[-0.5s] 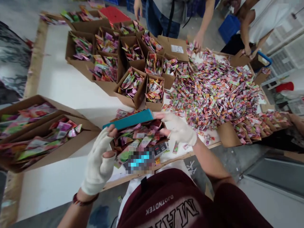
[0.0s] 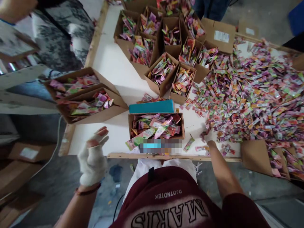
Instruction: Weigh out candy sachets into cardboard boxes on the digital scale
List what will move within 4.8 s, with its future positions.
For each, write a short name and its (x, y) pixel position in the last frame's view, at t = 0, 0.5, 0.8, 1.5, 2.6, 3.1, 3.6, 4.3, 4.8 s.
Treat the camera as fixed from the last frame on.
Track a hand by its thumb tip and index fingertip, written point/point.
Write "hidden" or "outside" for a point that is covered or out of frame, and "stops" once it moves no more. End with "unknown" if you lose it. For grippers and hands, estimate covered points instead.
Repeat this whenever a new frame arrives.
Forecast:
cardboard box of candy sachets: (156, 128) (156, 128) (156, 128) (156, 128) (156, 128) (154, 128) (158, 128) (113, 124) (85, 121)
cardboard box of candy sachets: (183, 82) (183, 82) (183, 82) (183, 82) (183, 82) (183, 82) (183, 82) (181, 80) (192, 88)
bunch of colourful candy sachets: hidden (213, 120) (159, 120) hidden hidden hidden hidden hidden hidden
left hand: (94, 140)/(107, 131) (131, 154)/(130, 140) (139, 141)/(143, 139) (118, 143)/(119, 142) (116, 140)/(119, 138) (137, 141)/(140, 138) (153, 150)/(151, 144) unknown

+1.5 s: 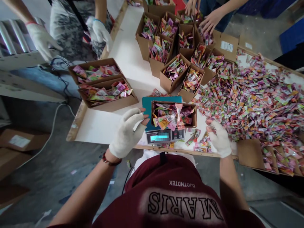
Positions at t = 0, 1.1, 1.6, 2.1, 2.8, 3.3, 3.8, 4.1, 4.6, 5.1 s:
cardboard box of candy sachets: (174, 116) (174, 116) (173, 114) (174, 116) (131, 110) (103, 106) (109, 87) (111, 91) stops
cardboard box of candy sachets: (192, 82) (192, 82) (192, 82) (192, 82) (191, 79) (202, 86) (172, 109) stops
left hand: (147, 121)/(147, 120) (149, 116)/(150, 116) (165, 119)/(166, 118) (172, 132)/(169, 128) unknown
right hand: (208, 129)/(206, 122) (231, 122)/(230, 122) (181, 125)/(175, 125) (220, 122)/(219, 118) (180, 86)/(182, 87) (198, 88)/(201, 85) (188, 118)/(184, 119) (195, 121)/(194, 114) (194, 131)/(188, 133) (183, 113)/(185, 106)

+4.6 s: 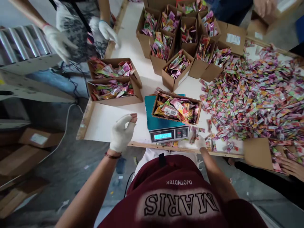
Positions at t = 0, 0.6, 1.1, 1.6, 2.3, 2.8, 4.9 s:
cardboard box of candy sachets: (177, 108) (176, 108) (177, 109) (177, 108) (177, 108) (175, 107) (109, 94)
left hand: (136, 119)/(138, 117) (163, 102)/(162, 91) (165, 109)/(164, 96) (143, 111)/(143, 103) (146, 111)/(150, 105) (175, 119)/(176, 119) (139, 133)/(139, 128)
right hand: (198, 130)/(192, 132) (186, 112)/(187, 105) (206, 112)/(205, 111) (212, 121)/(209, 119) unknown

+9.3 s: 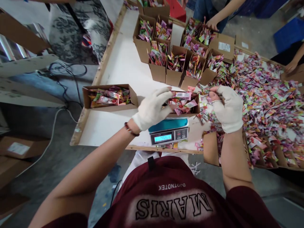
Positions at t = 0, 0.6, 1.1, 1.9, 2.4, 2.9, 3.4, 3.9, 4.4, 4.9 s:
cardboard box of candy sachets: (177, 104) (176, 106) (126, 120) (113, 89) (116, 92) stops
cardboard box of candy sachets: (217, 149) (218, 149) (205, 116) (179, 112) stops
cardboard box of candy sachets: (238, 150) (238, 150) (238, 150) (238, 150) (238, 150) (238, 150) (238, 150) (238, 150) (232, 150) (240, 139)
left hand: (177, 107)/(175, 97) (180, 120)/(182, 110) (121, 136)/(130, 134) (114, 98)/(112, 97) (155, 104)/(152, 93) (176, 109)/(176, 107) (133, 119)/(135, 116) (157, 117)/(158, 116) (167, 112)/(169, 110) (187, 122)/(187, 120)
right hand: (211, 96)/(208, 92) (215, 144)/(217, 146) (209, 132)/(208, 132) unknown

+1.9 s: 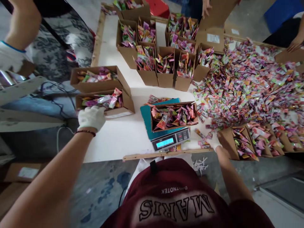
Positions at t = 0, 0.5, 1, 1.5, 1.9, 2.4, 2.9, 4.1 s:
cardboard box of candy sachets: (237, 143) (237, 143) (237, 143) (237, 143) (237, 143) (236, 142) (242, 131) hidden
left hand: (107, 113)/(106, 111) (148, 114)/(144, 103) (171, 115)/(172, 112) (128, 135)/(130, 130) (152, 129)/(153, 126) (162, 122)/(163, 118) (185, 128)/(184, 125) (187, 141)/(199, 131)

